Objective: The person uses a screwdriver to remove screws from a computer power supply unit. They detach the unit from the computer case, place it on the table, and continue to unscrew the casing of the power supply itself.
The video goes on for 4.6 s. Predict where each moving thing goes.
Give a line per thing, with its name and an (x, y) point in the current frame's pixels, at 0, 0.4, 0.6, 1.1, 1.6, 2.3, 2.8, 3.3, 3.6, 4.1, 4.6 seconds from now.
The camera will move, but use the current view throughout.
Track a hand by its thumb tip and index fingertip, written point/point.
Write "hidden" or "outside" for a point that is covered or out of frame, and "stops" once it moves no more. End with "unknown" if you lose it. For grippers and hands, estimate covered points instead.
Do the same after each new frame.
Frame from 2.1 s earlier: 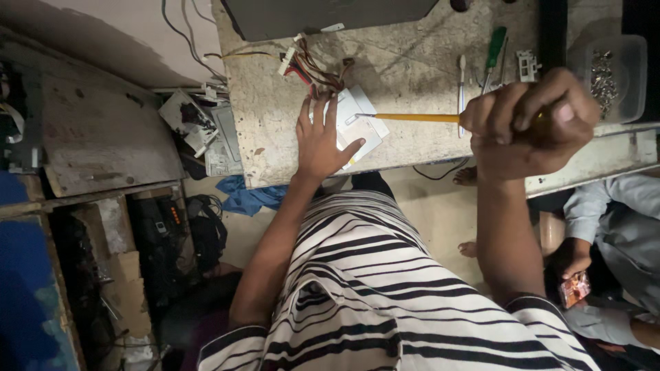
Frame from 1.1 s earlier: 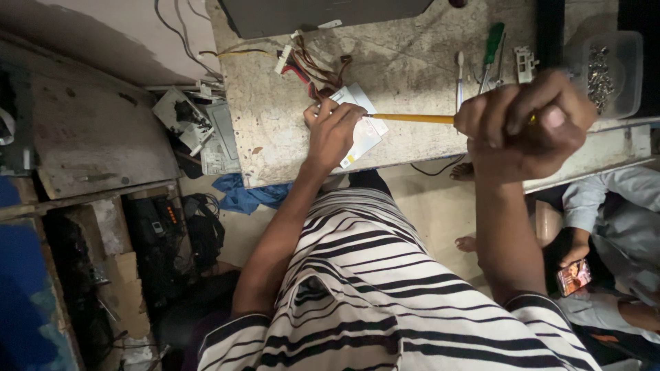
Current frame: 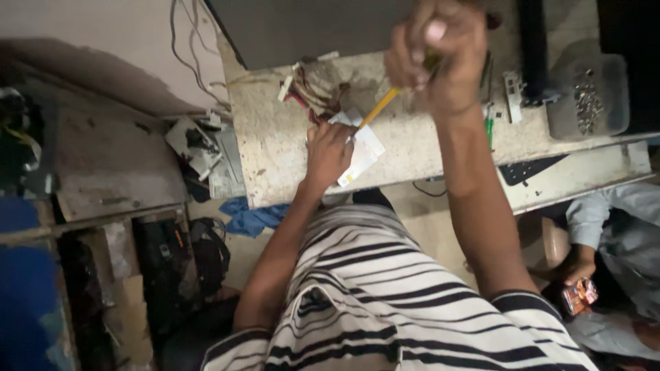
long yellow screwdriver: (400, 87) (401, 92) (395, 106) (395, 88) (381, 95) (392, 86) (394, 84) (386, 94) (373, 95) (380, 86) (388, 87)
left hand: (349, 142)/(352, 131) (347, 142)/(352, 139) (348, 144)/(351, 142) (346, 142)/(349, 139) (356, 140)/(352, 127) (362, 117)/(365, 114) (363, 121)/(365, 115) (359, 129)/(362, 124) (355, 122)/(354, 113) (362, 115)/(362, 107) (364, 119)/(359, 89)
right hand: (435, 25)/(426, 57) (419, 55)/(410, 70) (423, 79)/(409, 100) (403, 83)/(390, 97) (397, 98)/(393, 110) (402, 60)/(384, 84) (403, 66)/(385, 95) (389, 77)/(382, 108) (377, 69)/(360, 86) (386, 56)/(372, 76) (395, 51)/(390, 87)

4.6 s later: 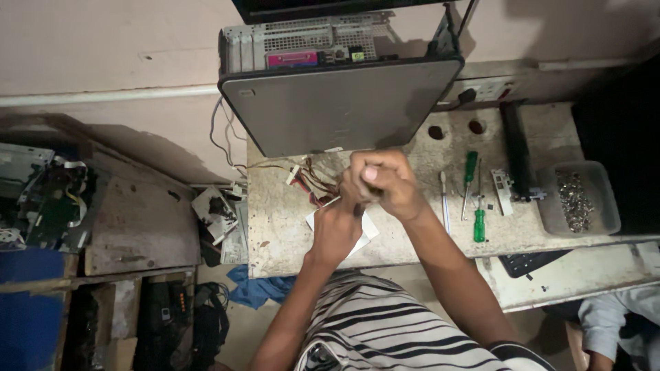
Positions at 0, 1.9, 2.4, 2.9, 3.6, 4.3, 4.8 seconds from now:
left hand: (358, 208)/(353, 183) (362, 204)/(357, 202) (359, 202)/(352, 200) (356, 204)/(350, 197) (352, 215)/(351, 209) (351, 212)/(348, 209) (349, 219)/(349, 214)

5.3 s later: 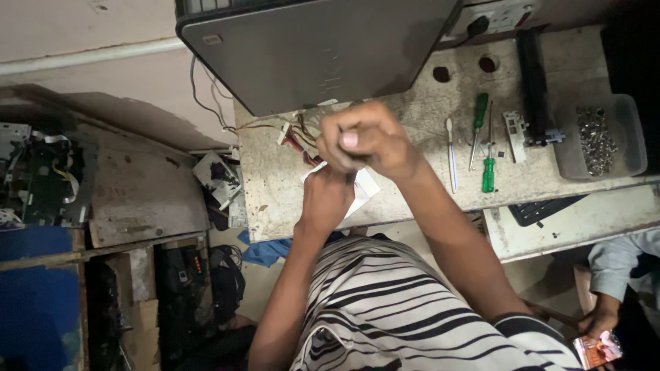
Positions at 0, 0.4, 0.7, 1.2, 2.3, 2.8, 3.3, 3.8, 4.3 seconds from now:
left hand: (351, 171)/(348, 170) (353, 173)/(350, 169) (355, 167)/(348, 171) (356, 165)/(350, 164) (355, 162)/(348, 155) (357, 164)/(351, 159) (356, 171)/(352, 166) (355, 166)/(351, 156) (354, 169)/(350, 167)
right hand: (345, 129)/(346, 154) (350, 133)/(345, 150) (338, 134)/(343, 149) (343, 133)/(354, 147) (343, 119)/(351, 136) (348, 123)/(346, 142) (350, 138)/(345, 149) (350, 125)/(346, 136) (344, 134)/(339, 135)

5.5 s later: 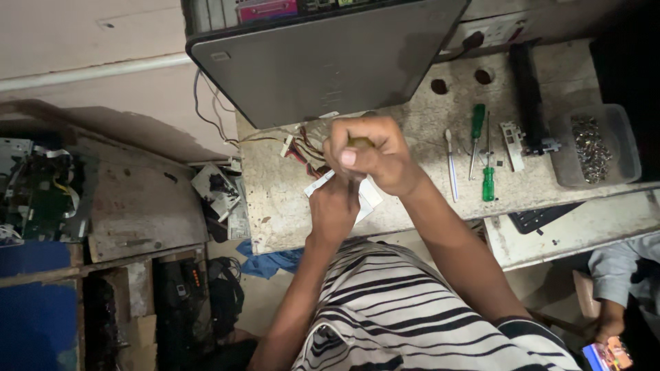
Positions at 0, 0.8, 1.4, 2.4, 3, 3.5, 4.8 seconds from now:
long yellow screwdriver: (357, 155) (382, 161) (382, 159) (368, 154) (359, 151) (346, 158) (353, 164)
left hand: (358, 177)/(354, 177) (372, 180)/(366, 177) (371, 179)/(365, 175) (362, 182)/(361, 172) (358, 182)/(354, 172) (355, 184)/(345, 185) (350, 187)/(343, 176)
right hand: (343, 150)/(351, 162) (393, 154)/(390, 172) (393, 155)/(386, 169) (374, 153)/(366, 164) (363, 134)/(347, 155) (344, 143)/(331, 154) (339, 171)/(345, 135)

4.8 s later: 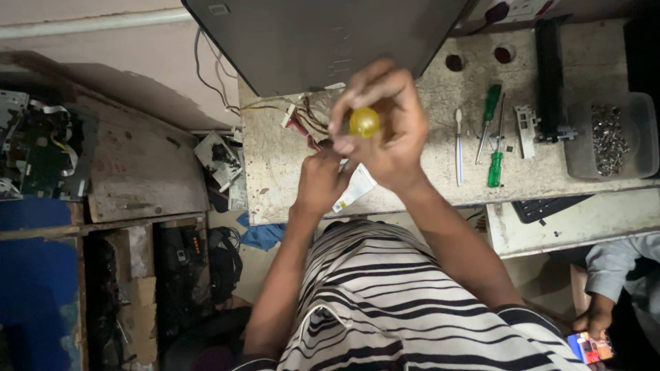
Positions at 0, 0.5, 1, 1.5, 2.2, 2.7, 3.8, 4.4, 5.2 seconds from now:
long yellow screwdriver: (361, 128) (359, 112) (366, 119) (367, 122) (541, 132) (548, 155) (530, 218) (525, 213) (479, 189)
small metal screw: hidden hidden hidden (345, 166) (347, 160) (351, 181) hidden hidden hidden
left hand: (356, 161)/(350, 148) (352, 155)/(347, 146) (360, 153)/(346, 135) (341, 171)/(346, 163) (345, 163)/(343, 159) (348, 184)/(354, 173) (332, 114)/(331, 113) (332, 131)/(335, 125) (295, 175)/(283, 159)
right hand: (345, 134)/(354, 93) (364, 111)/(366, 83) (355, 128)/(359, 89) (375, 117)/(398, 93) (652, 138)/(651, 93) (637, 150)/(638, 121) (605, 216)/(615, 205) (597, 206)/(604, 196) (628, 190)/(571, 194)

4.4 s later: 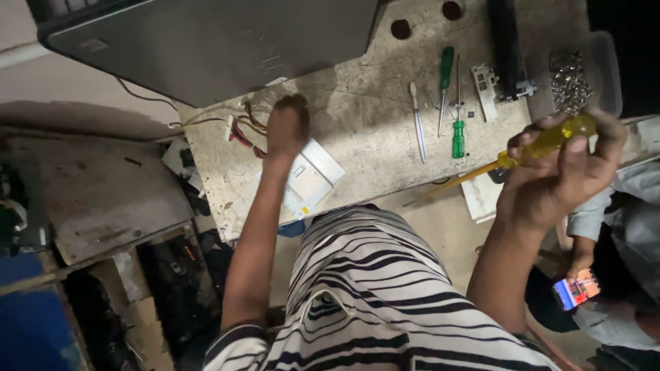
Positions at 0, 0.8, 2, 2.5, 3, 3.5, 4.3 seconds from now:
long yellow screwdriver: (505, 161) (455, 148) (421, 138) (422, 135) (392, 136) (330, 120) (316, 141)
left hand: (304, 108)/(305, 101) (276, 161)/(260, 147) (327, 159)/(290, 139) (326, 160)/(289, 140) (327, 161)/(290, 141) (330, 162)/(294, 140) (309, 154)/(299, 133)
right hand: (573, 143)/(580, 130) (600, 127)/(545, 139) (520, 107)/(491, 123) (523, 102)/(491, 119) (467, 114)/(437, 128) (344, 113)/(347, 125) (318, 138)/(327, 154)

